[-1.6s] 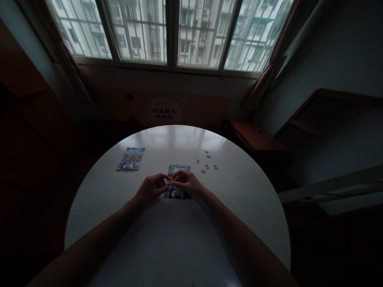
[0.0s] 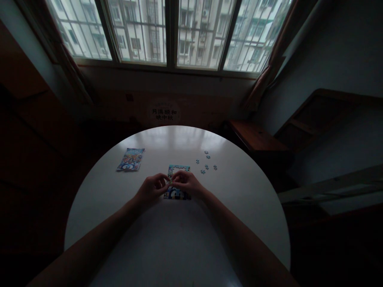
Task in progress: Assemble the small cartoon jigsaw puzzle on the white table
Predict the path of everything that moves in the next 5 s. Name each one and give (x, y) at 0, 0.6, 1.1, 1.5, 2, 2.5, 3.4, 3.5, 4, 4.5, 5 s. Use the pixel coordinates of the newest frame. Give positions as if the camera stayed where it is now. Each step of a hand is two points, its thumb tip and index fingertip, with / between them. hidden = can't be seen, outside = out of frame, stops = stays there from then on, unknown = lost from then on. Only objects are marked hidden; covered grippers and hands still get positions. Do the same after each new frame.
left hand: (170, 185)/(169, 183) (170, 185)/(169, 183) (170, 185)/(169, 183) (170, 186)/(169, 183) (170, 185)/(170, 182) (169, 184)/(169, 185) (171, 189)/(171, 190) stops
right hand: (172, 185)/(173, 181) (171, 185)/(173, 181) (172, 185)/(173, 180) (172, 185)/(172, 181) (172, 186)/(173, 181) (188, 171)/(189, 169) (186, 176)/(185, 173) stops

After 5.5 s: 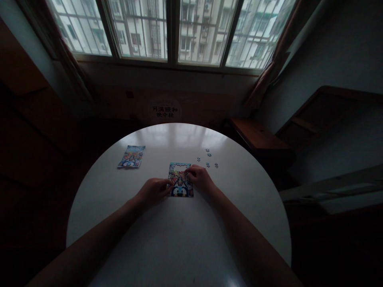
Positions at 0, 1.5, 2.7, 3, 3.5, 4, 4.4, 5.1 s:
right hand: (189, 173)/(184, 173) (188, 173)/(183, 171) (188, 174)/(183, 173) (189, 175)/(184, 170) (188, 174)/(184, 172) (188, 174)/(184, 173) (188, 174)/(184, 173) (213, 159)/(209, 157)

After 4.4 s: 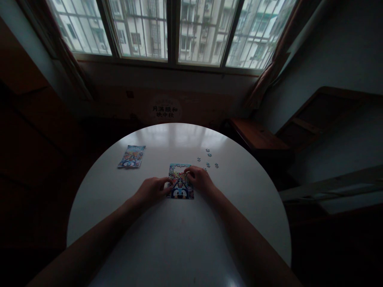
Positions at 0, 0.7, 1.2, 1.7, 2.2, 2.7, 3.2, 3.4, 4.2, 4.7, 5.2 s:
right hand: (188, 174)/(184, 173) (213, 159)/(210, 157) (224, 162)/(220, 155) (218, 164)/(217, 158) (215, 163)/(216, 158) (216, 163)/(216, 159) (222, 161)/(219, 159) (219, 162)/(216, 160) (212, 168)/(209, 164) stops

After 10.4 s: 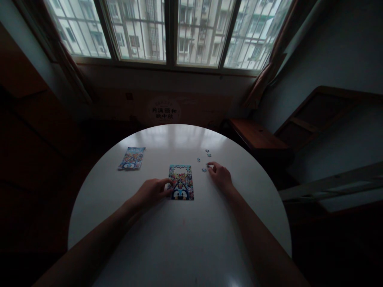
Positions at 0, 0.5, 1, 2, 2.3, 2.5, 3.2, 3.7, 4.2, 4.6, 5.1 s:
right hand: (210, 168)/(207, 165) (210, 168)/(208, 165) (210, 168)/(208, 165) (226, 164)/(225, 162) (218, 166)/(220, 166) stops

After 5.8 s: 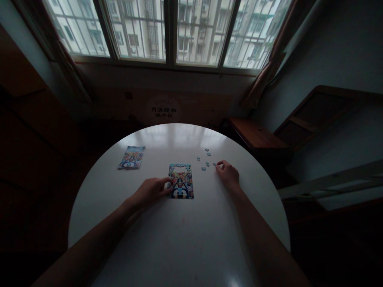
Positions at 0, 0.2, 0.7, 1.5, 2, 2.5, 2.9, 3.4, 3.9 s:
right hand: (218, 167)/(217, 166) (218, 167)/(218, 166) (217, 167)/(218, 166) (216, 166)/(217, 166) (217, 167)/(217, 166) (212, 168)/(207, 165) stops

